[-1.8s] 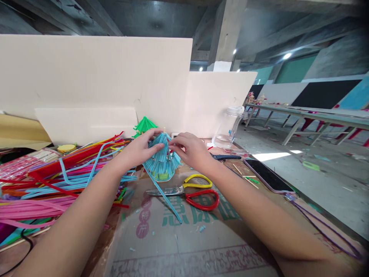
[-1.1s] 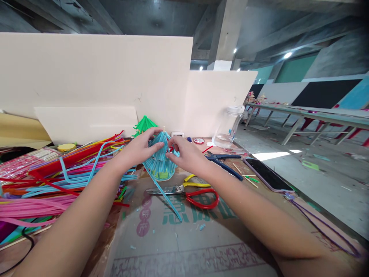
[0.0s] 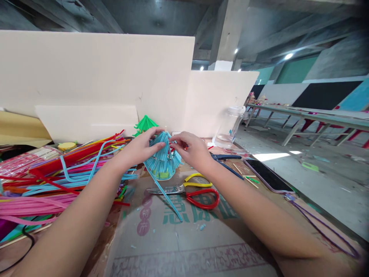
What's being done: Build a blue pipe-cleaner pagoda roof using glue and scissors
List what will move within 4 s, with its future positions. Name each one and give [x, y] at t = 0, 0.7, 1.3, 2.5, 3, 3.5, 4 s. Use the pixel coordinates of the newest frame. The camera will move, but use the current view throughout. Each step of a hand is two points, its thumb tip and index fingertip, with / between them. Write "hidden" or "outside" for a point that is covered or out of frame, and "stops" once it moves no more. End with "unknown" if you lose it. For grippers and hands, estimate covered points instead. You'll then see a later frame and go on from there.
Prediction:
left hand: [166, 144]/[167, 133] [169, 146]/[171, 134] [168, 145]/[170, 134] [164, 142]/[163, 131] [163, 141]/[163, 130] [161, 143]/[161, 129] [160, 144]/[160, 128]
right hand: [172, 145]/[169, 142] [173, 146]/[172, 153] [172, 144]/[172, 153] [171, 153]/[171, 155] [185, 145]/[193, 148] [165, 158]/[159, 155] [186, 186]/[190, 190]

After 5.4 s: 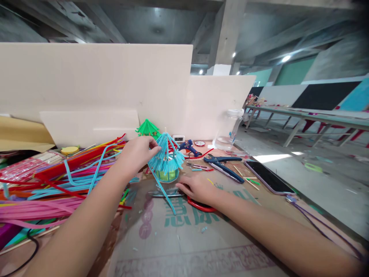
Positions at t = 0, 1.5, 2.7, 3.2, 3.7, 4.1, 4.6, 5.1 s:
red and yellow handled scissors: [186, 194] hidden hidden [205, 170] [204, 171] [204, 174] [199, 183] [197, 185]
left hand: [161, 147]/[156, 150] [162, 143]/[161, 133] [168, 146]/[167, 133] [171, 147]/[171, 134] [171, 147]/[172, 134] [170, 146]/[169, 133] [159, 139]/[159, 132] [167, 144]/[160, 133]

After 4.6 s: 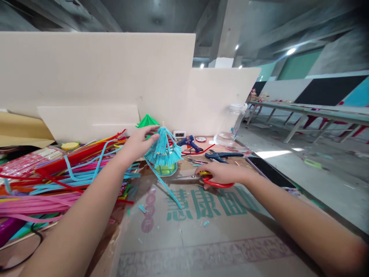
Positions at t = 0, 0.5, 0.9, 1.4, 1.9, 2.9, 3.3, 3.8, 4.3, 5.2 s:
long light-blue pipe cleaner: [163, 184] [163, 184] [163, 184] [163, 184] [163, 184] [163, 184] [163, 184] [163, 184] [163, 184] [161, 175]
left hand: [161, 134]/[160, 127] [169, 140]/[161, 128] [167, 138]/[163, 130] [169, 148]/[162, 128] [167, 148]/[162, 129] [167, 146]/[162, 130] [166, 146]/[162, 130] [166, 146]/[162, 130] [158, 136]/[157, 132] [143, 140]/[143, 143]

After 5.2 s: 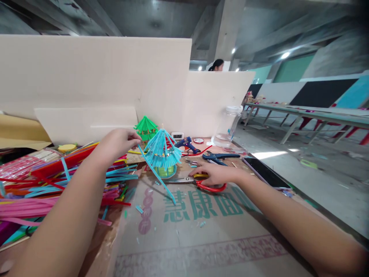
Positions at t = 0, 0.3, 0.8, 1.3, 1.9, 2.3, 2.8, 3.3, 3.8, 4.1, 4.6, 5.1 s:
long light-blue pipe cleaner: [157, 176] [151, 176] [143, 178] [152, 175] [154, 178] [170, 181] [169, 178] [189, 177] [199, 179] [181, 140] [183, 146] [182, 147]
left hand: [141, 142]/[140, 145] [146, 134]/[149, 134] [150, 131]/[154, 130] [154, 132]/[153, 130] [155, 131]/[154, 128] [163, 134]/[162, 132] [163, 134]/[163, 131] [161, 140]/[160, 131] [161, 138]/[157, 130] [163, 142]/[162, 129] [170, 147]/[171, 135] [167, 146]/[171, 135]
right hand: [203, 184]/[190, 177] [203, 184]/[190, 178] [202, 184]/[190, 178] [202, 184]/[190, 178] [204, 184]/[191, 177] [180, 163]/[180, 172] [162, 156]/[167, 161] [176, 152]/[183, 161] [176, 153]/[181, 160] [184, 145]/[180, 147] [178, 150]/[176, 154] [177, 151]/[174, 152]

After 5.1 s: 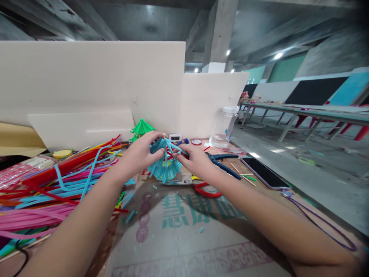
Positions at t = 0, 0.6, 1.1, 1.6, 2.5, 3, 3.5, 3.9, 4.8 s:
blue pipe-cleaner pagoda: [164, 160] [159, 158] [160, 158] [161, 159] [174, 156] [177, 144] stops
long light-blue pipe cleaner: [178, 149] [182, 187] stops
small metal snips: [191, 165] [191, 165] [191, 165] [192, 163] [183, 144] [185, 138] stops
left hand: [163, 150]/[167, 138] [157, 142]/[155, 132] [159, 144]/[158, 133] [159, 144]/[159, 133] [169, 145]/[169, 137] [170, 142]/[166, 130] [171, 142]/[166, 130] [171, 141]/[166, 130] [169, 139]/[164, 129]
right hand: [173, 154]/[171, 155] [176, 169]/[176, 172] [193, 165]/[193, 165] [192, 165]/[192, 165] [180, 147]/[176, 137] [182, 145]/[180, 138] stops

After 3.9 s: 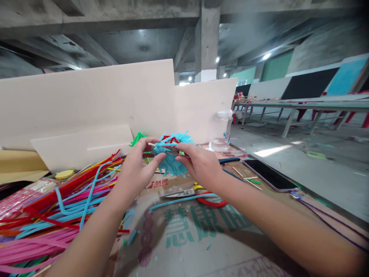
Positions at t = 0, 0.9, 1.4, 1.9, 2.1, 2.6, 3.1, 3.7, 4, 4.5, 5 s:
small metal snips: [172, 152] [174, 152] [174, 152] [172, 153] [172, 153] [173, 153] [173, 153] [177, 146] [175, 152] stops

